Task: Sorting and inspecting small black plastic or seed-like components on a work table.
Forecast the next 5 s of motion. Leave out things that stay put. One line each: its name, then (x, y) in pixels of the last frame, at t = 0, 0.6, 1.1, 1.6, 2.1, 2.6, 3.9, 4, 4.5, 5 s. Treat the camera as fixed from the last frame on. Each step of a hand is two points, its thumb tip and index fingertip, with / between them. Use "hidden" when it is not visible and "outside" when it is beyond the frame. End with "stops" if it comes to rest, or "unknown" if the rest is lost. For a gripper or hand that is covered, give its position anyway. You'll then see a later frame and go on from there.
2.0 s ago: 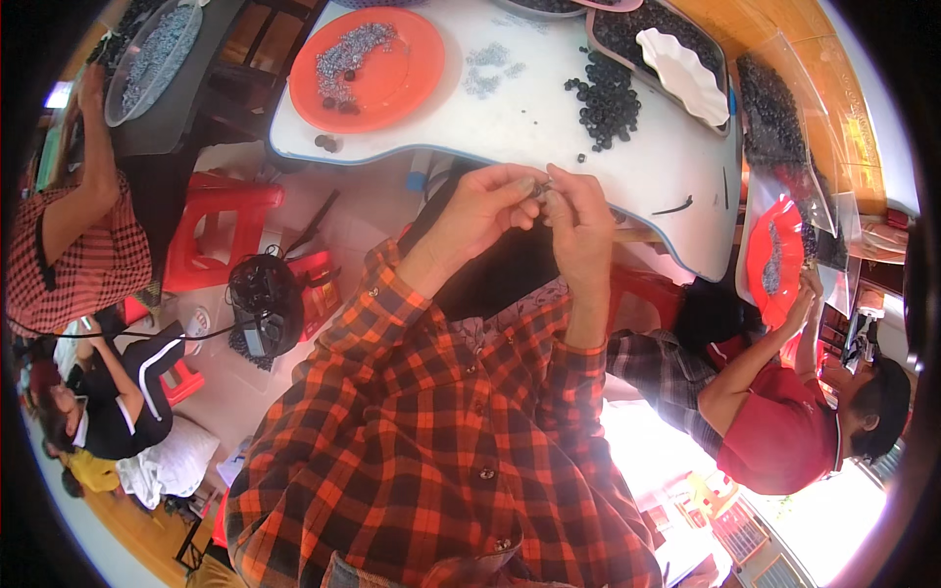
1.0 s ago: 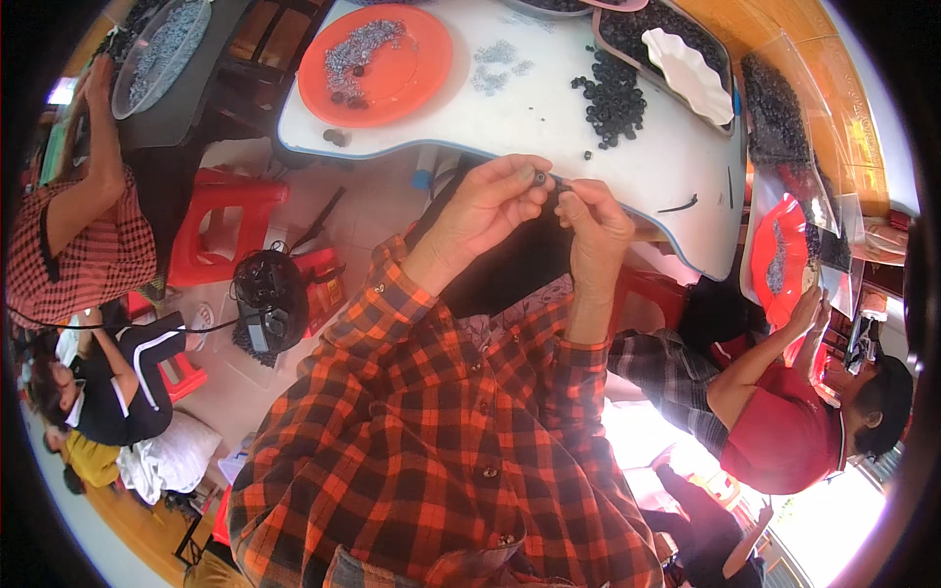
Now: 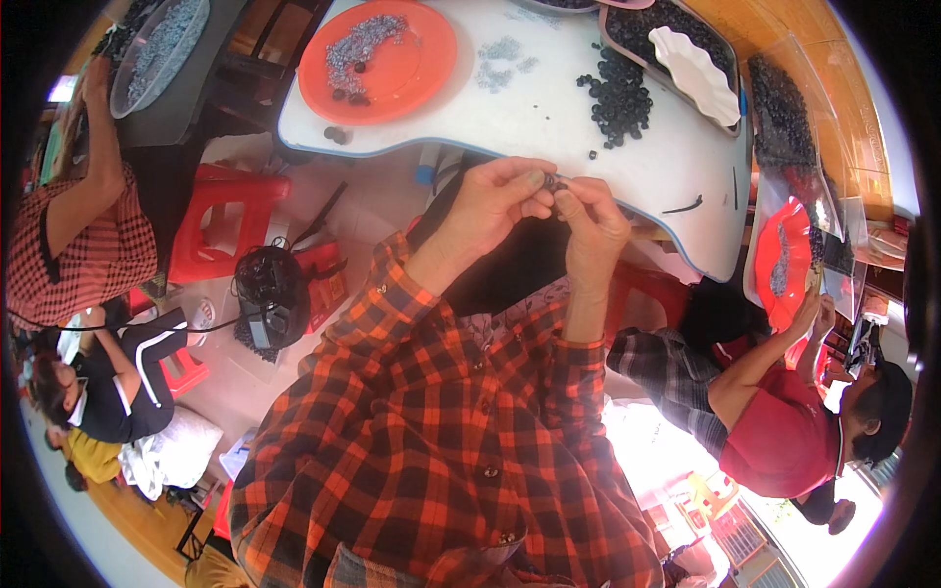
small black round component: (551, 182) (553, 184) (550, 185) (551, 185) (551, 184) (551, 188) (525, 162) (516, 129) hidden hidden
left hand: (534, 174)/(552, 168) (538, 178)/(553, 168) (535, 174)/(550, 170) (541, 178)/(552, 180) (538, 176)/(552, 173) (540, 184)/(552, 177) (516, 146)/(536, 155) (510, 120)/(524, 132) outside (500, 95)/(499, 88)

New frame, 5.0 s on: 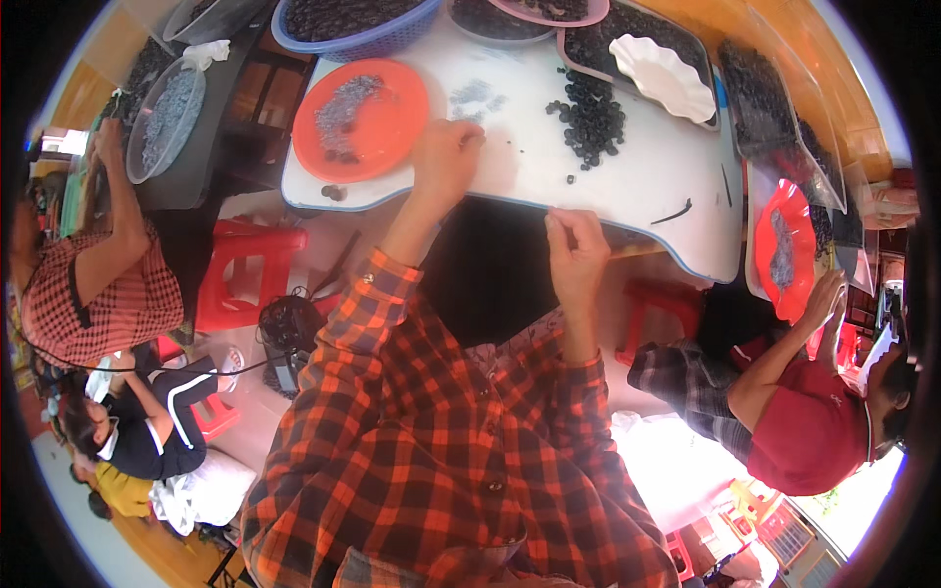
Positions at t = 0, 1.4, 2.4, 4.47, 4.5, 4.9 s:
left hand: (477, 136)/(476, 129) (551, 156)/(571, 148) (518, 183)/(540, 164) (521, 190)/(522, 181) (521, 190)/(522, 181) (522, 203)/(518, 195)

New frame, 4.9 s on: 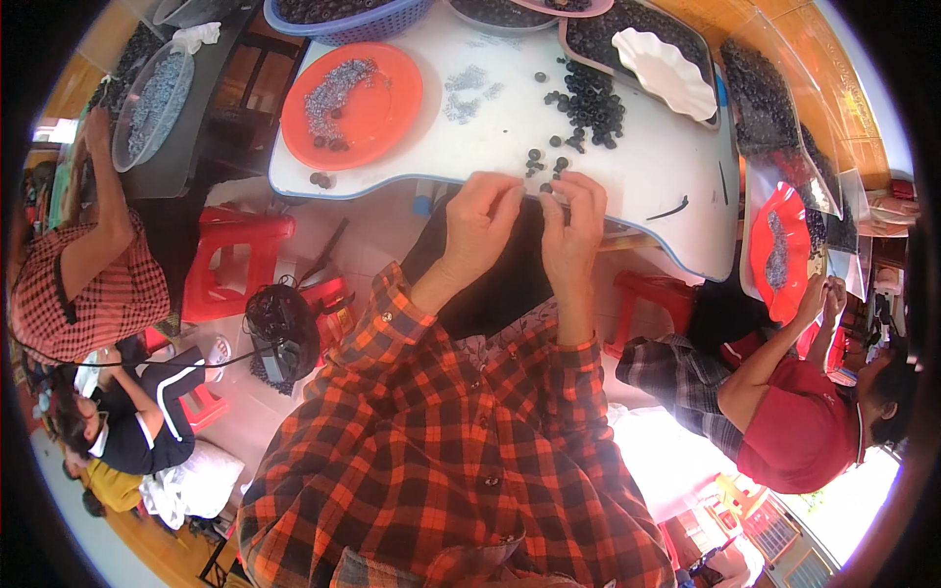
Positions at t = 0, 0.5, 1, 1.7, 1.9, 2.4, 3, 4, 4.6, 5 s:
small black round component: hidden (508, 194) (416, 171) (469, 192) (488, 201) (509, 214) (515, 223) (506, 215) stops
small black disc: hidden (558, 177) (558, 177) (558, 177) (558, 177) (558, 177) (558, 177) (558, 177) (548, 188) (542, 195)
left hand: (518, 194)/(514, 185) (496, 192)/(512, 182) (398, 172)/(418, 157) (452, 190)/(473, 176) (472, 197)/(487, 190) (496, 212)/(507, 204) (500, 215)/(512, 213) (495, 209)/(507, 205) unknown
right hand: (549, 196)/(557, 186) (543, 213)/(546, 205) (505, 239)/(505, 230) (500, 238)/(499, 231) (511, 226)/(512, 215) (520, 222)/(523, 211) (527, 221)/(526, 217) (542, 202)/(543, 198) (550, 174)/(552, 165) (555, 174)/(562, 167)

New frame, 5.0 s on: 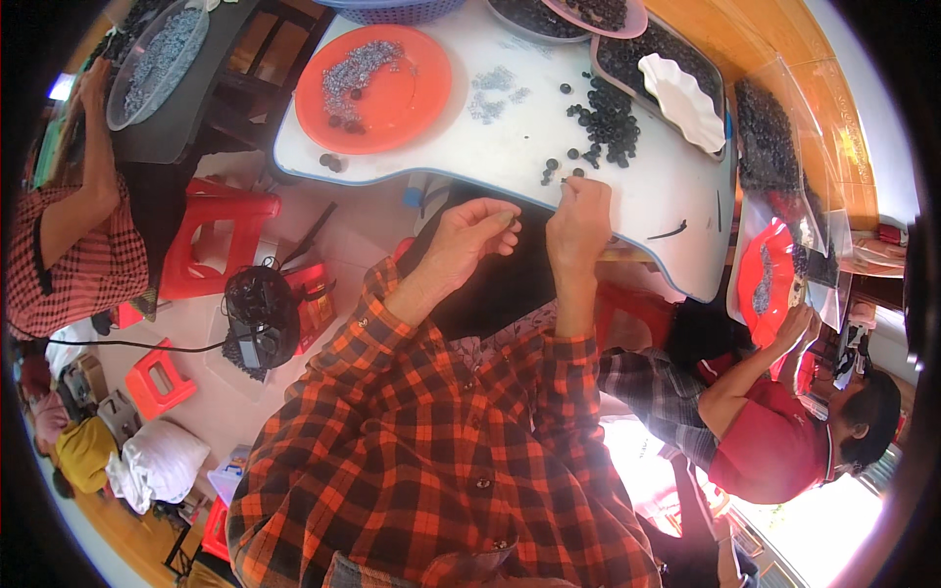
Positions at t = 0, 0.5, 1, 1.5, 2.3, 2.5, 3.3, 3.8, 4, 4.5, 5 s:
small black round component: (513, 220) (511, 217) (520, 223) (518, 221) (488, 202) (481, 194) (479, 196) (483, 196) (485, 199) (495, 204) (496, 200)
small black disc: (552, 204) (544, 212) (529, 220) hidden hidden hidden hidden hidden hidden hidden hidden
left hand: (505, 215)/(515, 212) (501, 210)/(515, 208) (508, 216)/(523, 211) (508, 218)/(526, 213) (476, 197)/(495, 192) (466, 189)/(484, 187) (466, 189)/(482, 186) (468, 190)/(485, 188) (471, 192)/(487, 188) (480, 196)/(495, 192) (481, 198)/(496, 191)
right hand: (565, 185)/(572, 179) (550, 216)/(550, 207) (532, 224)/(537, 208) (537, 228)/(539, 215) (504, 159)/(507, 152) (491, 132)/(493, 126) (488, 124)/(480, 109) (521, 141)/(512, 130) (526, 164)/(521, 151) (513, 194)/(511, 181) (522, 200)/(522, 194)

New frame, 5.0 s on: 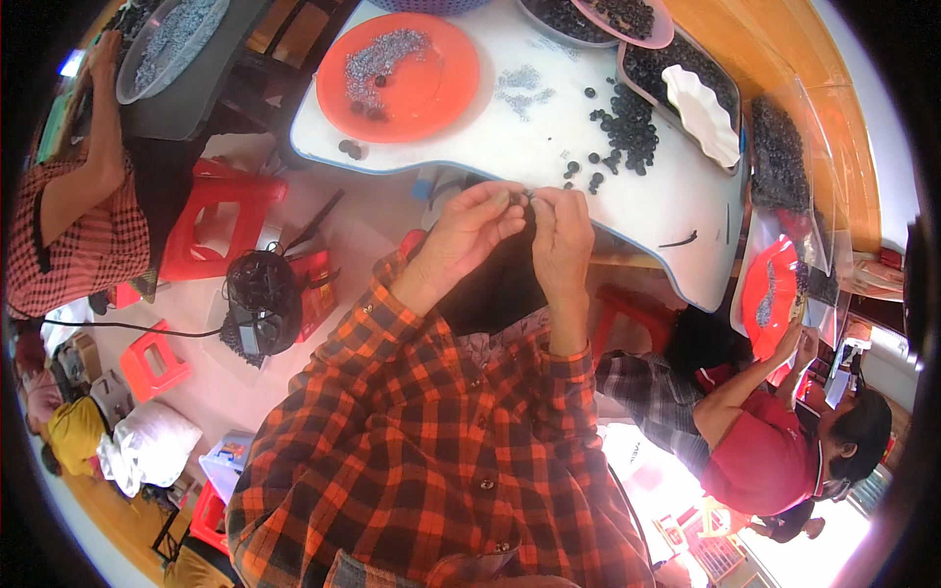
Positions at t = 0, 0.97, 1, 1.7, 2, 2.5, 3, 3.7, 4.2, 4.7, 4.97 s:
small black round component: (516, 198) (530, 219) (531, 220) (533, 219) (541, 227) (546, 233) stops
tiny grey insert: (529, 194) hidden hidden (544, 228) hidden hidden hidden hidden hidden hidden hidden
left hand: (501, 195)/(517, 189) (520, 215)/(534, 207) (519, 214)/(534, 207) (519, 212)/(534, 207) (527, 221)/(539, 214) (533, 228)/(544, 224) (536, 229)/(548, 233) (534, 228)/(548, 233) (532, 228)/(547, 230) (528, 225)/(545, 221) (531, 226)/(548, 220)
right hand: (542, 200)/(543, 194) (541, 226)/(544, 221) (543, 226)/(545, 219) (553, 235)/(556, 219) (557, 235)/(568, 213) (556, 238)/(563, 224) stops

